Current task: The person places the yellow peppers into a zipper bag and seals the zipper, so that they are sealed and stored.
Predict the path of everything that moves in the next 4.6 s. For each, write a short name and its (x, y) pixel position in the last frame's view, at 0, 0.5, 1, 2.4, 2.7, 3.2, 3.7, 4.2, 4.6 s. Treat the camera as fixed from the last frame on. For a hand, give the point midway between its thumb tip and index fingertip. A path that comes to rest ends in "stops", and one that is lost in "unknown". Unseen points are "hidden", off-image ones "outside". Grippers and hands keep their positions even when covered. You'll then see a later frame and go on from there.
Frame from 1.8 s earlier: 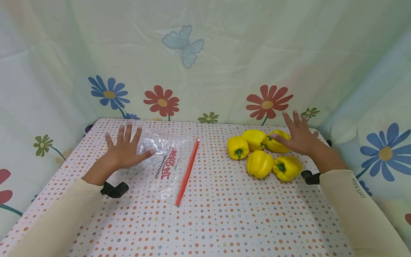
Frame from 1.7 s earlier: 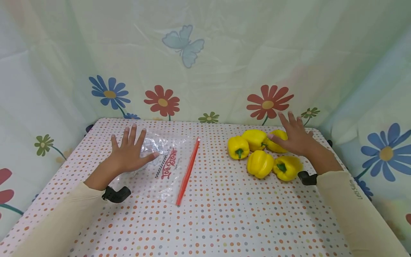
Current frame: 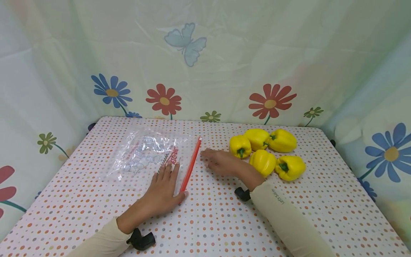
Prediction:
clear zipper bag with red seal: (153, 157) (154, 157) (155, 157) (160, 149) (161, 147) (164, 146) (168, 147) (170, 147) (173, 147)
left hand: (191, 177) (189, 176) (193, 185) (181, 177) (175, 171) (174, 165) (174, 161) (171, 156) (173, 154)
right hand: (212, 159) (206, 159) (205, 156) (207, 157) (206, 156) (210, 153) (221, 149) (239, 149) (262, 151)

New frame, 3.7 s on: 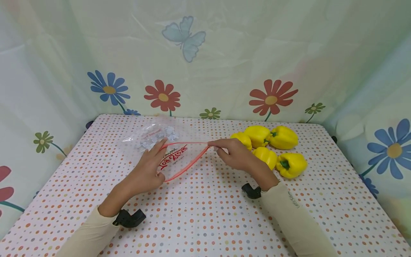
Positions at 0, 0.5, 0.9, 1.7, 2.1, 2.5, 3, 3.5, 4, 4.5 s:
clear zipper bag with red seal: (167, 145) (169, 146) (173, 146) (176, 145) (178, 145) (180, 146) stops
yellow bell pepper: (265, 158) (265, 158) (265, 158) (260, 161) (259, 162) (259, 163) (257, 163) (256, 164) (253, 156) (248, 139)
right hand: (221, 147) (239, 147) (263, 149) (271, 154) (273, 154) (269, 155) (268, 156) (266, 158) (267, 149) (265, 133)

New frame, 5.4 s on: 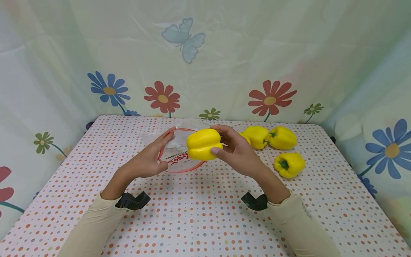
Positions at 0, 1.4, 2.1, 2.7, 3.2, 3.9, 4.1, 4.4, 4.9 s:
yellow bell pepper: (204, 144) (194, 152) (195, 151) (192, 144) stops
yellow bell pepper: (245, 138) (245, 138) (245, 138) (245, 138) (245, 138) (245, 138) (245, 138) (239, 144) (239, 144)
right hand: (219, 140) (204, 147) (207, 145) (209, 146) (218, 140) (252, 134) (255, 134) (254, 137) (253, 136)

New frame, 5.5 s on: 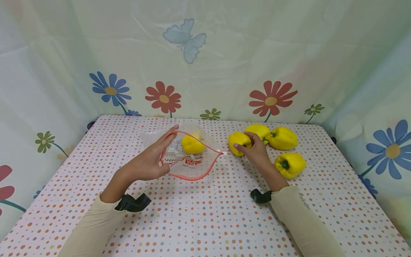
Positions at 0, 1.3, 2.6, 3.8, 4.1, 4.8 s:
yellow bell pepper: (239, 143) (239, 138) (215, 151) (190, 165) (191, 163) (188, 164)
right hand: (250, 138) (255, 132) (231, 144) (205, 157) (205, 155) (200, 155)

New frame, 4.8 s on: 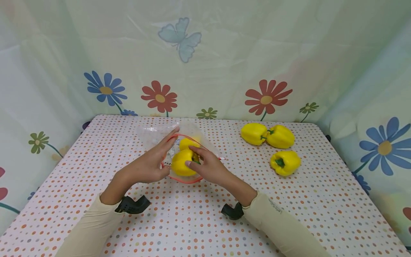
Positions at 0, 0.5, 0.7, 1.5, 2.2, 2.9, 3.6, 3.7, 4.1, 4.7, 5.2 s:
yellow bell pepper: (285, 163) (285, 163) (285, 163) (285, 163) (285, 163) (285, 163) (285, 163) (285, 163) (281, 162) (279, 163) (271, 158)
right hand: (197, 154) (194, 153) (194, 152) (207, 147) (214, 154) (269, 146) (307, 149) (305, 151) (304, 155) (299, 158) (290, 155)

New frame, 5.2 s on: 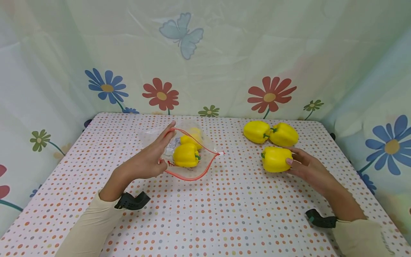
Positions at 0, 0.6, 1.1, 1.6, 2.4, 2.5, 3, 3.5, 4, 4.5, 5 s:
clear zipper bag with red seal: (180, 148) (180, 149) (180, 149) (181, 149) (176, 144) (176, 144) (176, 143) stops
yellow bell pepper: (277, 159) (264, 155) (251, 153) (239, 152) (204, 157) (200, 158) (188, 162) (185, 155) (181, 152) (178, 148) (176, 145)
right hand: (294, 154) (280, 150) (268, 148) (257, 146) (222, 151) (217, 152) (204, 156) (200, 151) (196, 146) (193, 145) (189, 141)

